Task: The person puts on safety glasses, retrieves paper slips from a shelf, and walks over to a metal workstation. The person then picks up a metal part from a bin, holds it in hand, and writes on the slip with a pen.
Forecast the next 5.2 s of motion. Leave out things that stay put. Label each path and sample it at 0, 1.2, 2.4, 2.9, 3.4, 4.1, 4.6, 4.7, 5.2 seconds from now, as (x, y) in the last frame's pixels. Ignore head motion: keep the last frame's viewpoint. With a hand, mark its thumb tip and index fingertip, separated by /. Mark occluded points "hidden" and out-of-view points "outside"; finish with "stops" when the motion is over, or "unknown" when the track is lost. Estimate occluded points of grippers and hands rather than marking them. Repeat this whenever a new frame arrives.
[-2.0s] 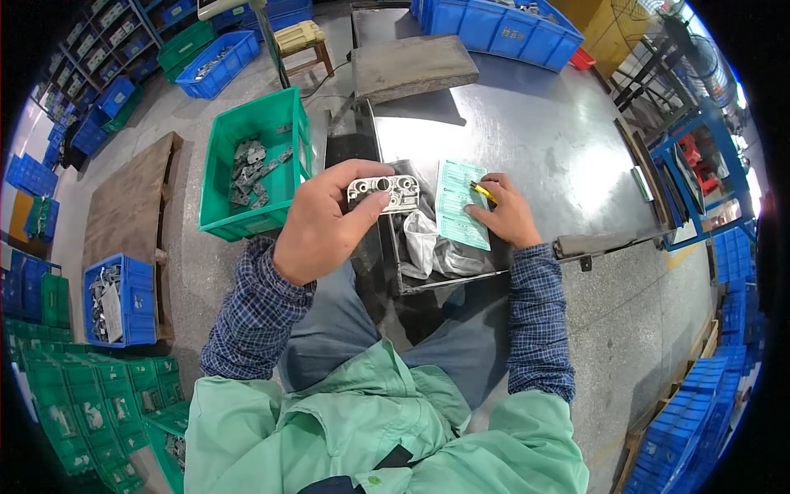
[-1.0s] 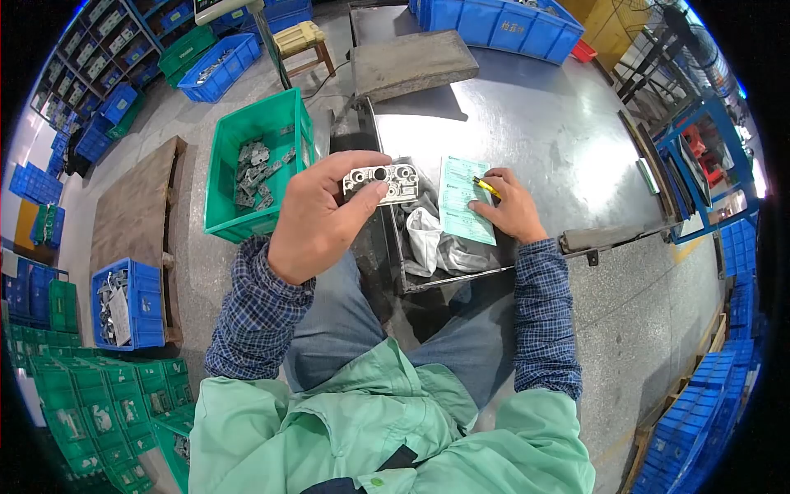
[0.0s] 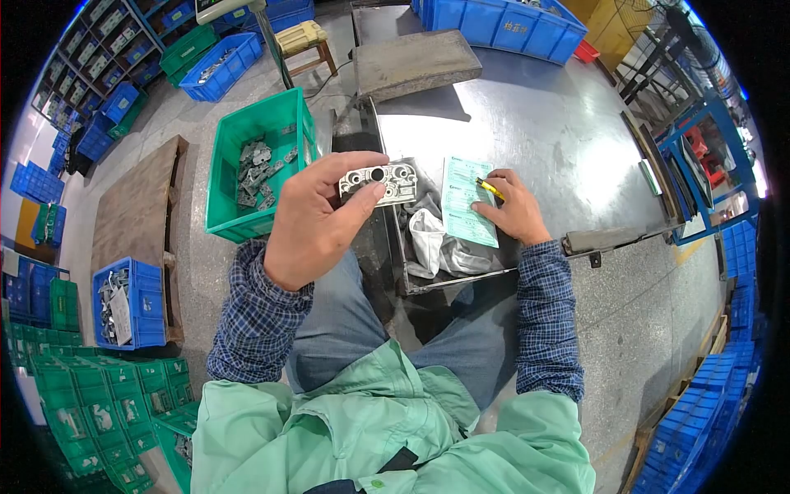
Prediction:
cast metal plate with holes: (379, 184) (402, 154) (384, 129) (379, 129) (378, 128) (377, 128) (375, 129) stops
left hand: (374, 191)/(382, 163) (400, 161)/(403, 141) (379, 131)/(382, 115) (376, 130)/(379, 116) (376, 130)/(379, 119) (375, 131)/(377, 118) (374, 132)/(375, 119) stops

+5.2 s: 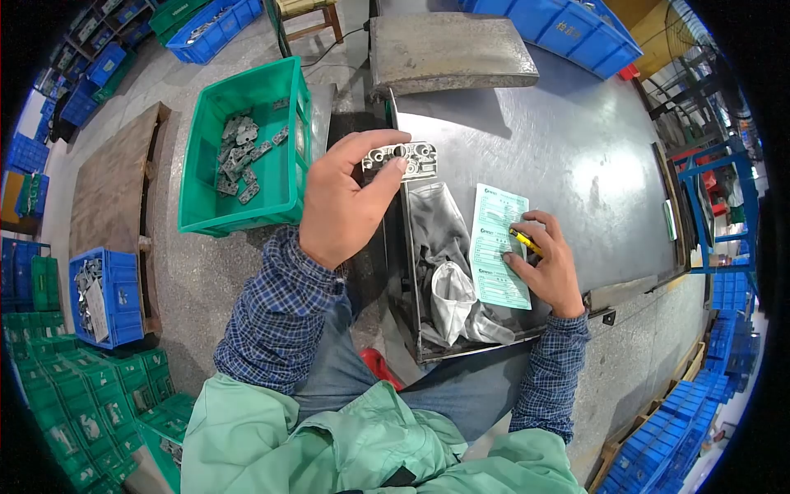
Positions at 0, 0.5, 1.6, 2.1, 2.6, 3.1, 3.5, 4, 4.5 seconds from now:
cast metal plate with holes: (400, 162) (398, 162) (388, 180) (380, 183) (377, 185) (377, 186) (375, 185) stops
left hand: (398, 165)/(402, 142) (396, 165)/(402, 144) (385, 196)/(386, 164) (374, 199)/(376, 167) (371, 201)/(372, 169) (372, 201)/(373, 169) (368, 201)/(371, 169) (367, 203)/(368, 169) (364, 203)/(366, 173)
right hand: (512, 257)/(519, 228) (516, 258)/(519, 228) (502, 272)/(521, 229) stops

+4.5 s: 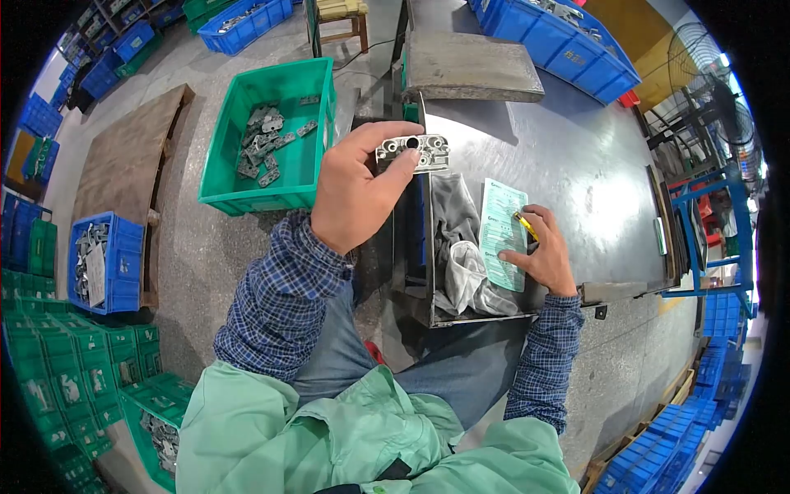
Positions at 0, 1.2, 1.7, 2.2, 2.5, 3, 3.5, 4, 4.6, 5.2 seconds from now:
cast metal plate with holes: (412, 153) (413, 153) (299, 104) (284, 180) hidden hidden hidden hidden hidden hidden
cast metal plate with holes: hidden hidden hidden hidden (273, 124) (277, 130) (278, 155) (405, 274) (406, 262) (410, 253)
left hand: (412, 157)/(414, 137) (412, 159)/(414, 137) (297, 110)/(292, 97) (277, 172)/(272, 165) (282, 138)/(277, 128) (290, 138)/(284, 143) (292, 164)/(276, 142) (395, 292)/(401, 249) (399, 288)/(403, 240) (398, 277)/(405, 230)

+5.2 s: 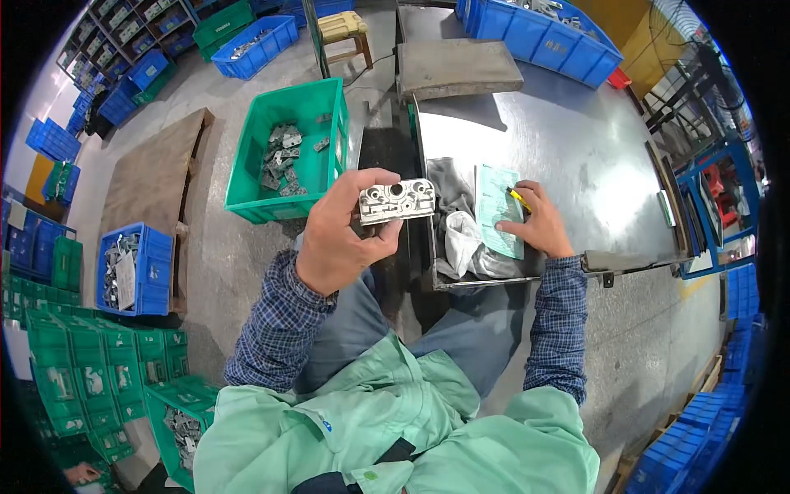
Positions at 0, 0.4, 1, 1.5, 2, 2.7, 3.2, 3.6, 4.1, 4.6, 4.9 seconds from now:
cast metal plate with holes: (396, 201) (397, 200) (397, 197) (398, 198) (397, 198) (395, 198) (409, 224) (411, 231) (405, 223) (394, 218) (393, 217)
left hand: (390, 224)/(389, 181) (387, 223)/(387, 180) (386, 221)/(389, 178) (387, 220)/(388, 177) (387, 220)/(388, 178) (390, 221)/(387, 179) (401, 223)/(395, 219) (408, 231)/(405, 223) (407, 231)/(398, 218) (397, 224)/(388, 213) (397, 222)/(386, 212)

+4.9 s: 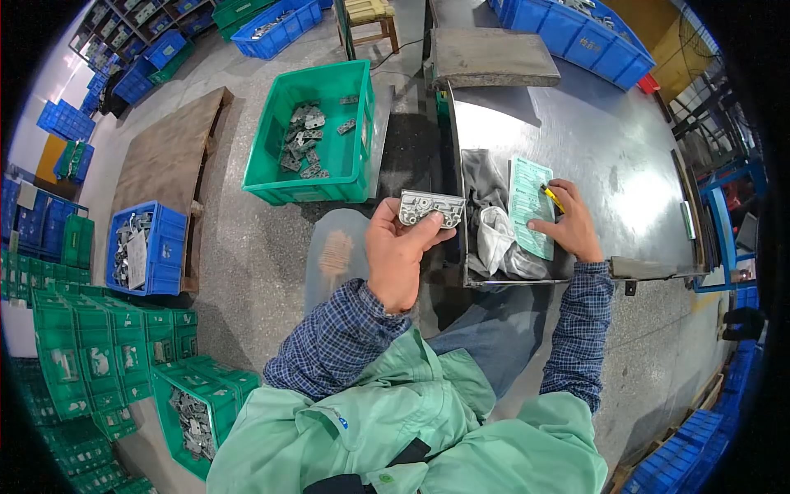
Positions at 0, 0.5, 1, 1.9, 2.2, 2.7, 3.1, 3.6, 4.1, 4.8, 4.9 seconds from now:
cast metal plate with holes: (431, 209) (432, 208) (434, 208) (431, 208) (431, 207) (414, 188) (319, 157) hidden hidden hidden hidden
yellow and black pen: (553, 198) (552, 197) (552, 197) (552, 197) (552, 197) (553, 198) (553, 195) (548, 195) (548, 208) (624, 206) (626, 193)
left hand: (435, 214)/(424, 203) (433, 215)/(426, 199) (434, 215)/(428, 197) (434, 213)/(430, 199) (433, 213)/(430, 198) (414, 190)/(408, 174) (322, 152)/(311, 145) (448, 128)/(447, 119) (531, 208)/(533, 199) (538, 239)/(544, 210) (539, 240)/(544, 210)

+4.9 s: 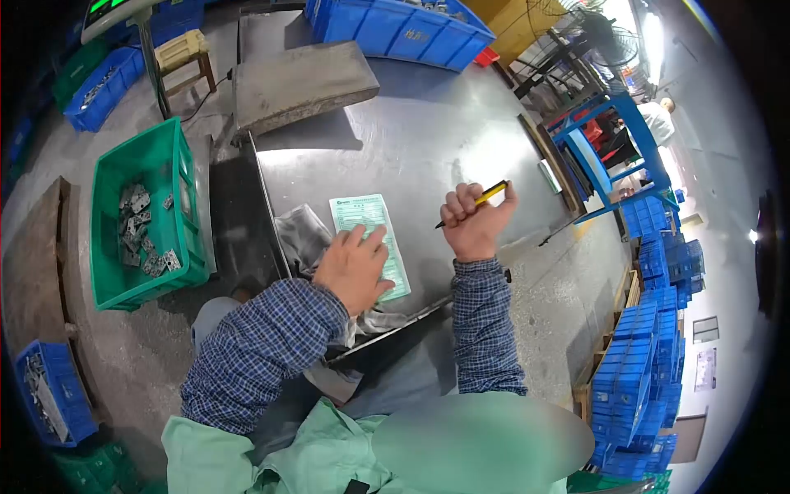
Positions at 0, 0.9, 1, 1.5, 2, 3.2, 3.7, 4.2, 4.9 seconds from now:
yellow and black pen: (474, 203) (410, 203) (416, 209) (405, 215) stops
left hand: (386, 285)/(382, 250) (386, 278)/(381, 233) (385, 279)/(379, 233) (384, 281)/(373, 234) stops
right hand: (509, 183)/(478, 201) (386, 200)/(384, 193) (387, 210)/(385, 200) (380, 210)/(381, 207) stops

